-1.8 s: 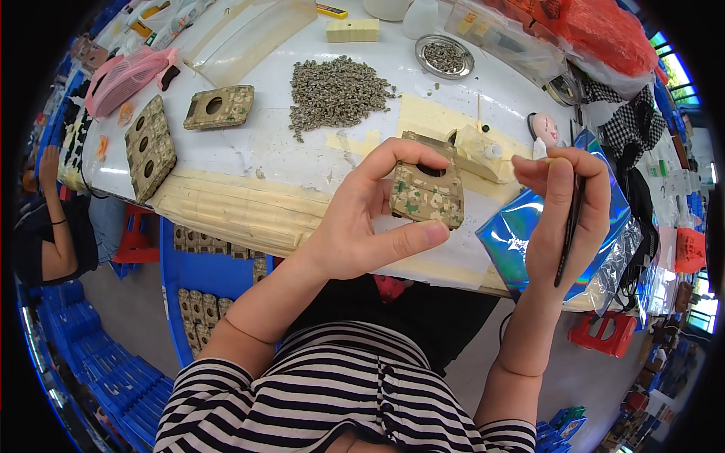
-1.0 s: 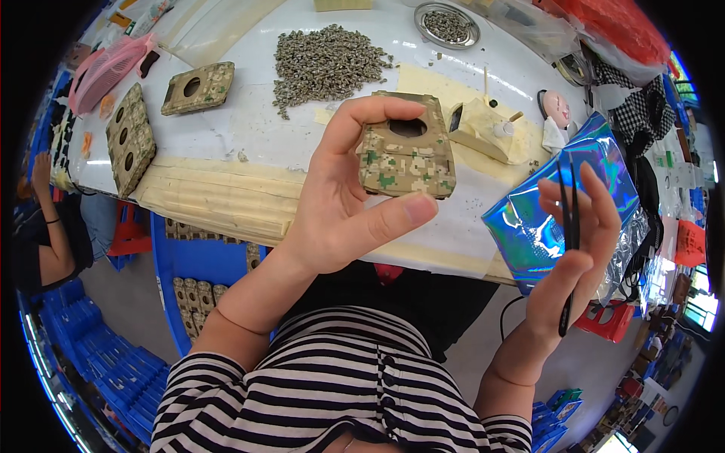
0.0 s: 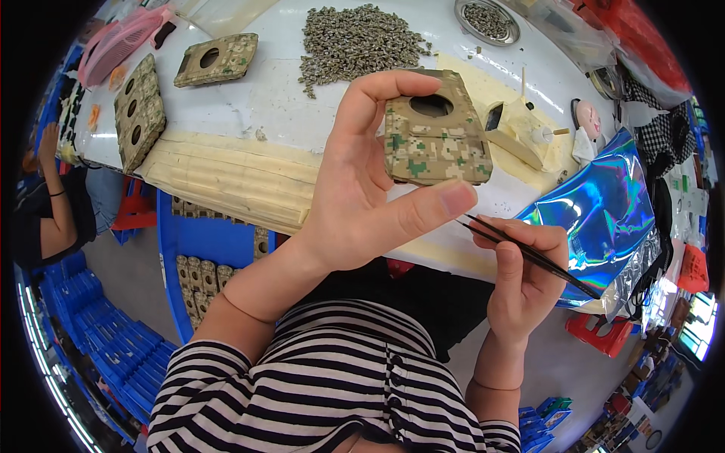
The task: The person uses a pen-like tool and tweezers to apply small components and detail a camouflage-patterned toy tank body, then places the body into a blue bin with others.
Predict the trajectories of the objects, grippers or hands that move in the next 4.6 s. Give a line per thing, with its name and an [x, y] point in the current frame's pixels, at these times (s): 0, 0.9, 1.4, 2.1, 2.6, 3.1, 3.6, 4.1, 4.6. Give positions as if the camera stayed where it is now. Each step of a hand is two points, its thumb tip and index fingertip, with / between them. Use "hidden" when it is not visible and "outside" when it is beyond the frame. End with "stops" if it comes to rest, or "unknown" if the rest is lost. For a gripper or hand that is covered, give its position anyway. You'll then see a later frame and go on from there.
camouflage toy tank body: [436, 129] [436, 133] [435, 131] [440, 134] [442, 134] [441, 134] [441, 133] [453, 144] [464, 171]
black tweezers: [528, 254] [595, 305] [549, 283] [545, 276] [545, 276] [545, 275] [545, 274] [558, 280] [639, 229]
right hand: [497, 242]/[510, 230] [592, 292]/[593, 285] [532, 267]/[535, 264] [525, 259]/[529, 258] [525, 258]/[530, 258] unknown

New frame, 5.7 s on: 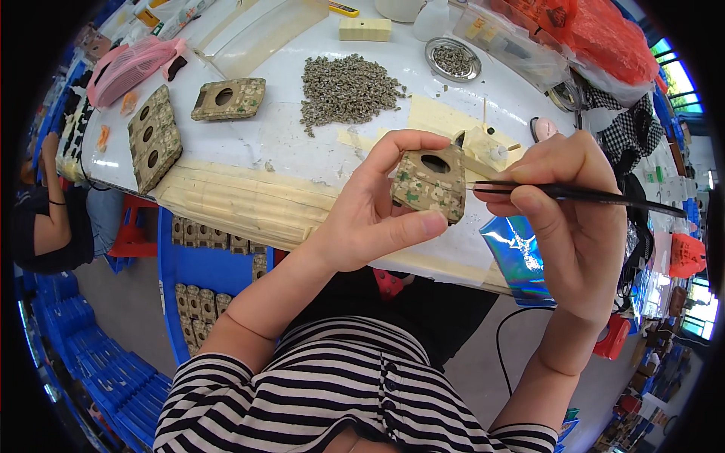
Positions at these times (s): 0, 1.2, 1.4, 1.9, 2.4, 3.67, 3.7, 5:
camouflage toy tank body: [429, 181] [369, 183] [368, 179] [361, 176] [351, 158] [377, 157] [378, 157] [380, 164]
black tweezers: [572, 194] [519, 230] [509, 202] [492, 200] [491, 200] [503, 243] [504, 243] [483, 283]
left hand: [448, 221]/[441, 138] [389, 255]/[377, 145] [388, 249]/[373, 142] [381, 253]/[366, 138] [381, 226]/[354, 122] [384, 177]/[383, 121] [384, 179]/[384, 122] [360, 158]/[387, 128]
right hand: [517, 189]/[521, 178] [492, 213]/[499, 209] [481, 188]/[484, 187] [463, 184]/[469, 184] [463, 185]/[469, 185] [458, 226]/[482, 217] [460, 227]/[484, 217] [452, 284]/[482, 252]

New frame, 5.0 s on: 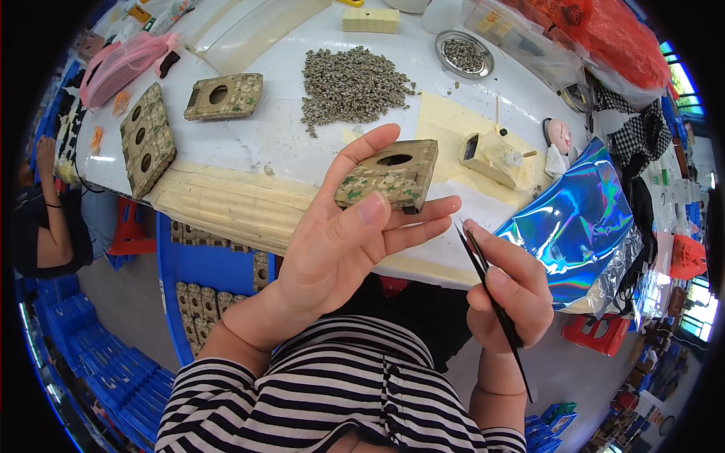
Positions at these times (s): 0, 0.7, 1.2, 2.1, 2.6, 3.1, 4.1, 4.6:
camouflage toy tank body: [391, 174] hidden hidden hidden [412, 204] [415, 217] stops
black tweezers: [496, 304] [494, 307] [491, 307] [490, 307] [557, 288] [559, 252] stops
right hand: [464, 304]/[496, 271] [443, 286]/[484, 267] [440, 281]/[480, 266] [440, 282]/[481, 267] [505, 298]/[526, 259] [493, 259]/[509, 225] [473, 264]/[498, 235] [482, 261]/[507, 229]

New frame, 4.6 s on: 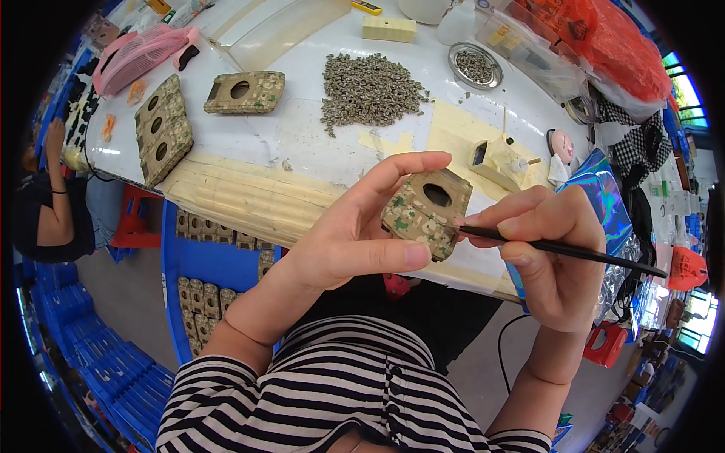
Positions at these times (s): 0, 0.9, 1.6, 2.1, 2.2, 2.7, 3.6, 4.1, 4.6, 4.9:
camouflage toy tank body: [428, 211] [426, 211] [426, 211] [426, 212] [426, 212] [422, 192] [459, 240] [457, 268] [400, 302] [260, 295]
black tweezers: [558, 248] [553, 255] [551, 254] [551, 255] [551, 255] [574, 258] [525, 296] [521, 319] [466, 327] [437, 323]
left hand: [430, 257]/[437, 160] [429, 255]/[436, 162] [430, 254]/[435, 162] [430, 254]/[436, 161] [429, 256]/[436, 161] [437, 268]/[410, 125] [436, 289]/[411, 142] [434, 315]/[448, 188] [366, 342]/[396, 274] [252, 312]/[258, 282]
right hand: [493, 252]/[513, 226] [485, 262]/[509, 233] [480, 262]/[507, 234] [478, 265]/[507, 234] [480, 263]/[506, 232] [562, 250]/[545, 231] [462, 296]/[517, 278] [470, 324]/[517, 305] [409, 351]/[455, 324] [390, 360]/[438, 304]

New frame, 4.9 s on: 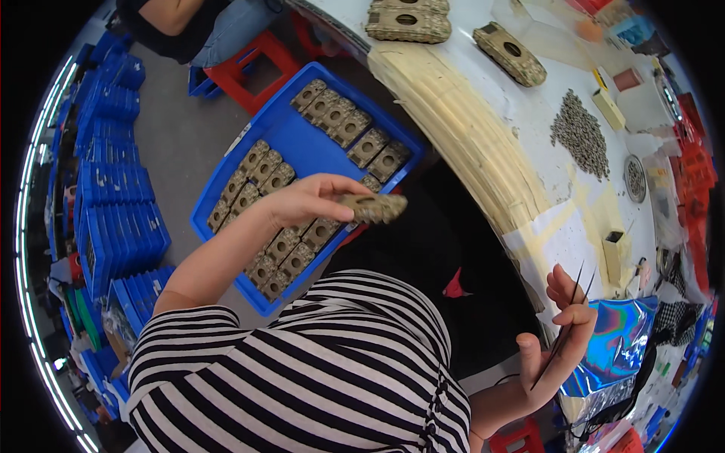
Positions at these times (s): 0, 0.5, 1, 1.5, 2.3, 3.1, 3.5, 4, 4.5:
camouflage toy tank body: [370, 207] [299, 144] [337, 171] [340, 178] [377, 184] [377, 184] [377, 184] hidden hidden
black tweezers: [564, 328] [559, 349] [561, 344] [559, 345] [580, 365] [585, 361] [602, 387] [630, 355] [636, 302]
camouflage toy tank body: [510, 53] [510, 53] [510, 53] [510, 53] [510, 53] [575, 277] [607, 325] [635, 232] [612, 227]
left hand: [352, 215]/[371, 195] [299, 155]/[288, 136] [333, 189]/[323, 165] [336, 197]/[326, 175] [475, 70]/[493, 51] [537, 273]/[564, 266] [594, 339]/[625, 256] [639, 191]/[646, 216] [615, 183]/[621, 211]
right hand: [516, 340]/[558, 317] [525, 345]/[555, 339] [522, 337]/[552, 337] [521, 340]/[551, 338] [559, 368]/[569, 358] [537, 341]/[585, 347] [589, 363]/[605, 374] [643, 330]/[638, 329] [640, 278]/[645, 279]

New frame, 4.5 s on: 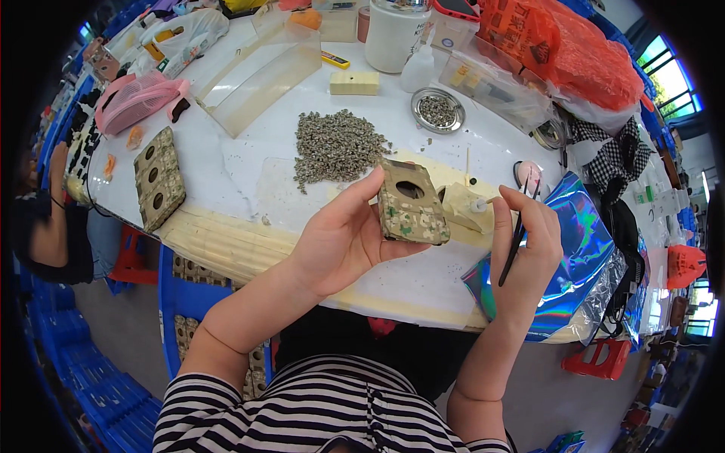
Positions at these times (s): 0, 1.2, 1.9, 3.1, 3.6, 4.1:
black tweezers: [518, 229] [519, 233] [503, 263] [544, 251] [539, 265] [500, 256]
camouflage toy tank body: [412, 202] [418, 213] stops
small wooden-handled glue needle: [491, 200] [490, 202] [457, 223] [507, 209] [499, 223] [457, 236]
left hand: [370, 168]/[417, 172] [386, 178]/[424, 184] [395, 182]/[423, 183] stops
right hand: [502, 203]/[511, 197] [499, 207]/[509, 202] [465, 244]/[474, 234] [525, 214]/[528, 215] [513, 228]/[523, 224] [465, 234]/[471, 230]

